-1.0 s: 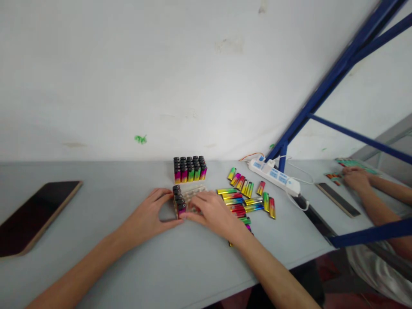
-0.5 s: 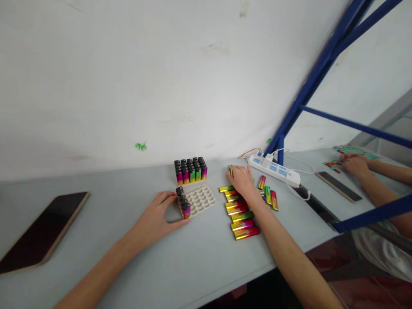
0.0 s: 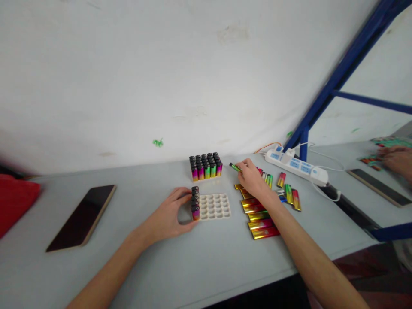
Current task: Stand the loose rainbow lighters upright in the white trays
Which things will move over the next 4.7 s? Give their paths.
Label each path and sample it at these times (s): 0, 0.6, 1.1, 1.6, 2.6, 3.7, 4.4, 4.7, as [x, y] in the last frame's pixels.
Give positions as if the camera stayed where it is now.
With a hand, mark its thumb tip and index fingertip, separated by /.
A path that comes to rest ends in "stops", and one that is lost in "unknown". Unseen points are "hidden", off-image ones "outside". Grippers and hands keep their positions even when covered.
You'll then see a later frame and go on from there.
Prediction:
green-gold lighter: [235, 167] [233, 175] [229, 183] [217, 190] [204, 189] stops
magenta-gold lighter: [252, 173] [252, 173] [252, 173] [252, 173] [254, 170] [230, 181] [228, 184] [219, 194]
right hand: [241, 172]/[232, 167] [223, 170]/[230, 187] [224, 169]/[227, 190] [212, 184]/[214, 185] [249, 170]/[248, 167] [221, 173]/[220, 176] [214, 183]/[225, 193] [212, 186]/[220, 197]

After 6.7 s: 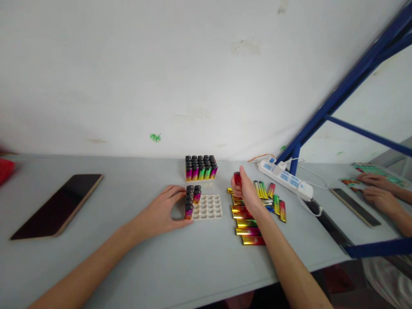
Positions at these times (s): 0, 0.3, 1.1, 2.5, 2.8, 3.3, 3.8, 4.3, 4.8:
red-gold lighter: [238, 182] [234, 184] [202, 196] [197, 199] stops
green-gold lighter: [276, 204] [276, 204] [276, 204] [273, 204] [266, 194] [260, 180] [239, 163] [221, 184] [206, 201]
right hand: [231, 165]/[234, 183] [229, 171]/[235, 189] [199, 198]/[200, 194] [272, 198]/[275, 196] [265, 194]/[264, 195] [252, 174]/[258, 187] [230, 157]/[228, 168] [216, 166]/[219, 191] [200, 192]/[210, 200]

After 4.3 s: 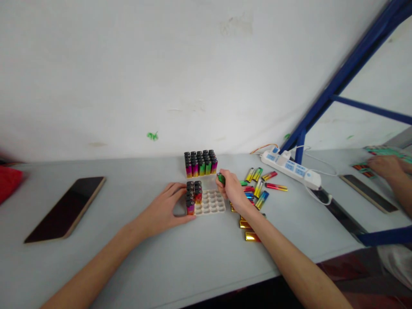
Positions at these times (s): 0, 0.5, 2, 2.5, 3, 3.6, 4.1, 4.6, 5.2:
green-gold lighter: [221, 179] [208, 196] [200, 198] [200, 198] [200, 198] [200, 198] hidden hidden hidden
red-gold lighter: [252, 236] [252, 236] [260, 225] [218, 178] [222, 184] [213, 186] [201, 202] [194, 205] [194, 205]
right hand: [215, 160]/[220, 185] [200, 188]/[211, 196] [255, 225]/[259, 224] [213, 160]/[217, 171] [211, 180]/[223, 190] [205, 182]/[213, 193] [197, 209]/[203, 209] [210, 186]/[221, 196] [244, 170]/[246, 169]

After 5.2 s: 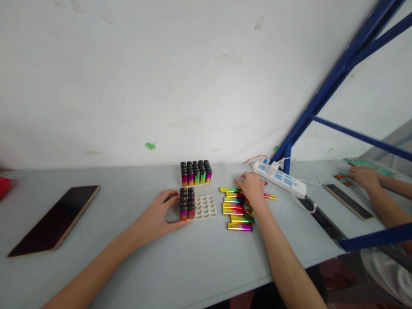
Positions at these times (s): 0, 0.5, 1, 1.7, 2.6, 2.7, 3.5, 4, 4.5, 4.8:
silver-gold lighter: [237, 182] [233, 181] [219, 172] [211, 184] [199, 195] stops
blue-gold lighter: [234, 200] [234, 200] [234, 200] [234, 200] [234, 200] [234, 200] [234, 200] [235, 199] [226, 179] [213, 189]
right hand: [238, 180]/[239, 179] [233, 182]/[230, 175] [209, 170]/[220, 183] [201, 184]/[213, 195] [197, 195]/[202, 199] [194, 199]/[199, 202] [252, 206]/[249, 206] [239, 202]/[237, 199] [227, 167]/[227, 171] [207, 175]/[214, 193]

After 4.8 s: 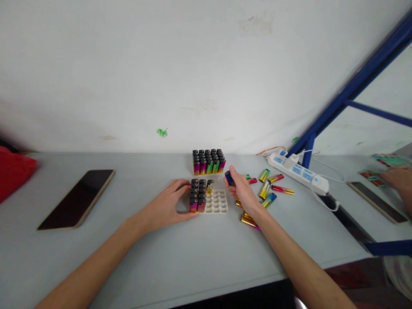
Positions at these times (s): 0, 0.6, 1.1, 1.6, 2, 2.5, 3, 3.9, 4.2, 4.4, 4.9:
blue-gold lighter: [229, 178] [231, 179] [215, 187] [210, 188] [210, 188] [210, 188] [210, 188] [210, 188] hidden hidden hidden
green-gold lighter: [264, 175] [264, 175] [264, 175] [264, 175] [265, 169] [238, 155] [233, 178] [216, 190] [211, 192] stops
left hand: [197, 214]/[196, 194] [197, 214]/[194, 194] [195, 213]/[191, 194] [190, 209]/[186, 192] [189, 207]/[188, 191] [195, 211]/[194, 193] [197, 214]/[195, 194] [198, 215]/[196, 193] [197, 214]/[196, 192] [198, 213]/[195, 192] [198, 211]/[194, 192]
right hand: [222, 164]/[227, 183] [227, 164]/[222, 183] [209, 184]/[211, 187] [213, 181]/[225, 191] [259, 168]/[263, 165] [227, 154]/[231, 162] [218, 169]/[229, 186] [212, 187]/[220, 196] [205, 199]/[216, 203] [214, 187]/[230, 197] [261, 196]/[259, 198]

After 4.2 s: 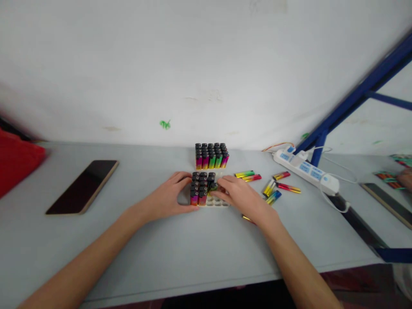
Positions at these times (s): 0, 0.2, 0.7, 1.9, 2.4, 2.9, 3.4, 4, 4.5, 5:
red-gold lighter: [251, 195] [251, 195] [251, 195] [232, 165] [236, 176] [231, 175] [216, 191] [210, 190] stops
silver-gold lighter: [269, 187] [269, 187] [269, 187] [269, 187] [269, 187] [269, 187] [269, 187] [269, 187] [265, 181] [264, 166]
right hand: [206, 193]/[217, 198] [216, 181]/[232, 192] [264, 192]/[262, 194] [221, 160]/[224, 168] [221, 167]/[234, 184] [220, 169]/[226, 183] [206, 189]/[221, 200] [196, 197]/[215, 199] [256, 170]/[258, 174] [260, 169]/[259, 171]

